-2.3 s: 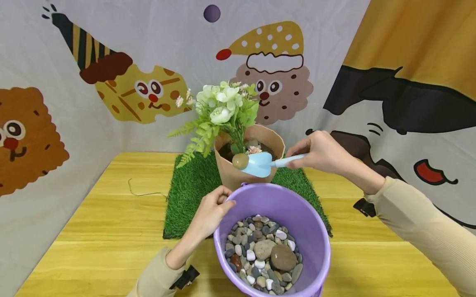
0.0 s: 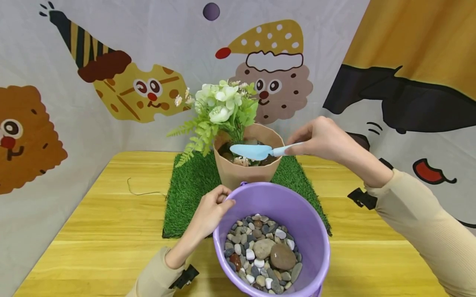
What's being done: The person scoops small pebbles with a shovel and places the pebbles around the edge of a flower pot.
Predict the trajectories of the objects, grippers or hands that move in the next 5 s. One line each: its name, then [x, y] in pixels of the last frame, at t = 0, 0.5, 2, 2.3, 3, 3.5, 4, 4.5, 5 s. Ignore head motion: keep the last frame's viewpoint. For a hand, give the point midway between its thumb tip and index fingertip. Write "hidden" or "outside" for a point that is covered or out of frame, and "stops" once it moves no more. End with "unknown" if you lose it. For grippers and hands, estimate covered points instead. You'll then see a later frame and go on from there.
light blue shovel: [263, 152] [273, 175] [291, 221] [288, 221] [284, 238] [281, 244] [274, 253] [267, 248] [274, 228]
large smooth brown stone: [283, 256] [283, 256] [283, 256] [283, 256] [279, 260] [274, 269] [261, 277] [249, 268] [255, 242]
right hand: [286, 150] [301, 170] [302, 202] [298, 203] [301, 213] [296, 221] [290, 231] [287, 227] [296, 211]

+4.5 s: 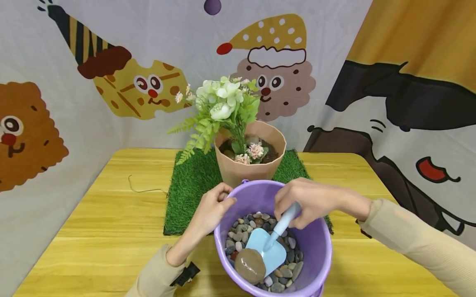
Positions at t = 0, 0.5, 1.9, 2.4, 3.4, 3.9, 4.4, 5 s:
light blue shovel: [268, 246] [275, 227] [298, 163] [294, 152] [296, 145] [295, 143] [293, 143] [292, 148]
large smooth brown stone: [250, 266] [256, 240] [275, 161] [273, 147] [276, 143] hidden hidden hidden
right hand: [289, 226] [298, 209] [323, 160] [319, 152] [317, 143] [319, 138] [315, 140] [316, 146]

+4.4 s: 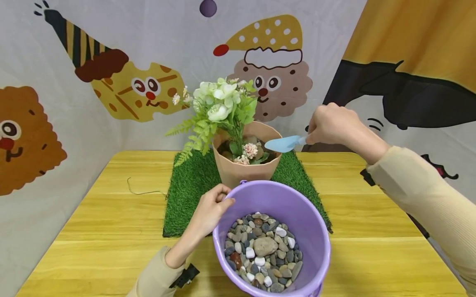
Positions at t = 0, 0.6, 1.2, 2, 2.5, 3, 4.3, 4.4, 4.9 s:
light blue shovel: [290, 143] [289, 148] [289, 179] [289, 220] [283, 230] [283, 224] [278, 233] [277, 233] [272, 240]
large speckled beige stone: [265, 246] [265, 246] [265, 246] [265, 246] [265, 246] [265, 246] [261, 260] [260, 261] [254, 268]
right hand: [312, 140] [314, 146] [320, 171] [311, 207] [298, 216] [297, 210] [303, 218] [300, 218] [289, 223]

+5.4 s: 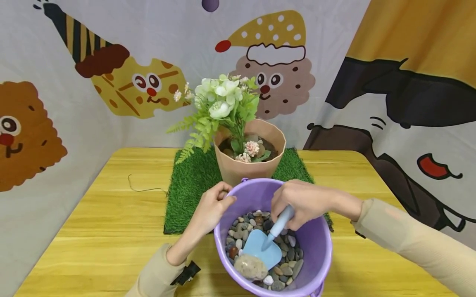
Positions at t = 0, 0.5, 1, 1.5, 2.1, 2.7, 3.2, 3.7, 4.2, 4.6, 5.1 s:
light blue shovel: [266, 246] [270, 234] [280, 204] [289, 174] [293, 157] [291, 145] [282, 144] [277, 141] [269, 146] [271, 144] [281, 134]
large speckled beige stone: [251, 267] [253, 252] [263, 217] [271, 179] [273, 160] [270, 147] [265, 148] [261, 151] [256, 161] hidden hidden
right hand: [284, 227] [293, 218] [305, 193] [314, 165] [316, 149] [313, 138] [304, 134] [298, 129] [287, 130] [288, 129] [306, 122]

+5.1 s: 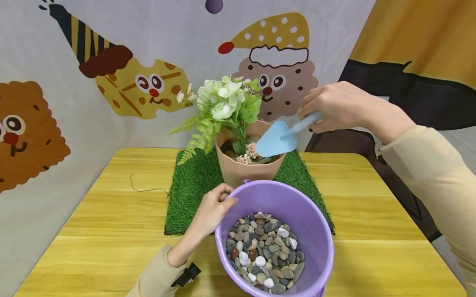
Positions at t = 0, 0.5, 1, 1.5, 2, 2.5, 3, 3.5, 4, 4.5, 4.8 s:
light blue shovel: [283, 136] [287, 177] [282, 218] [277, 220] [279, 219] [281, 220] [274, 230] [275, 232] [273, 233] [271, 237] [267, 238]
right hand: [309, 124] [312, 162] [301, 201] [297, 211] [297, 208] [302, 213] [299, 223] [301, 225] [299, 225] [295, 228] [291, 227]

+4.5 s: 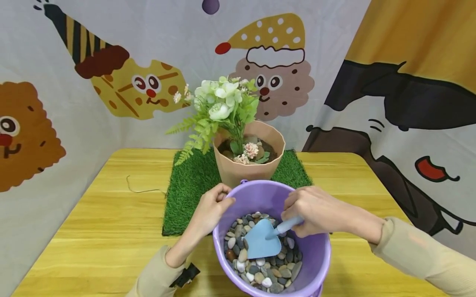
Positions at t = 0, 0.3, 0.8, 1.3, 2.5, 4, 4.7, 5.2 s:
light blue shovel: [269, 236] [264, 237] [257, 229] [260, 244] [264, 226] [303, 142] [303, 136] [303, 135]
small round gray-brown pebble: hidden [244, 251] [240, 243] [243, 258] [245, 239] [283, 140] [283, 140] hidden
small dark gray pebble: hidden hidden hidden [235, 259] [233, 239] [277, 138] hidden hidden
left hand: [235, 199] [235, 200] [227, 208] stops
right hand: [292, 226] [289, 226] [277, 218] [285, 232] [292, 214] [328, 140] [324, 132] [327, 132]

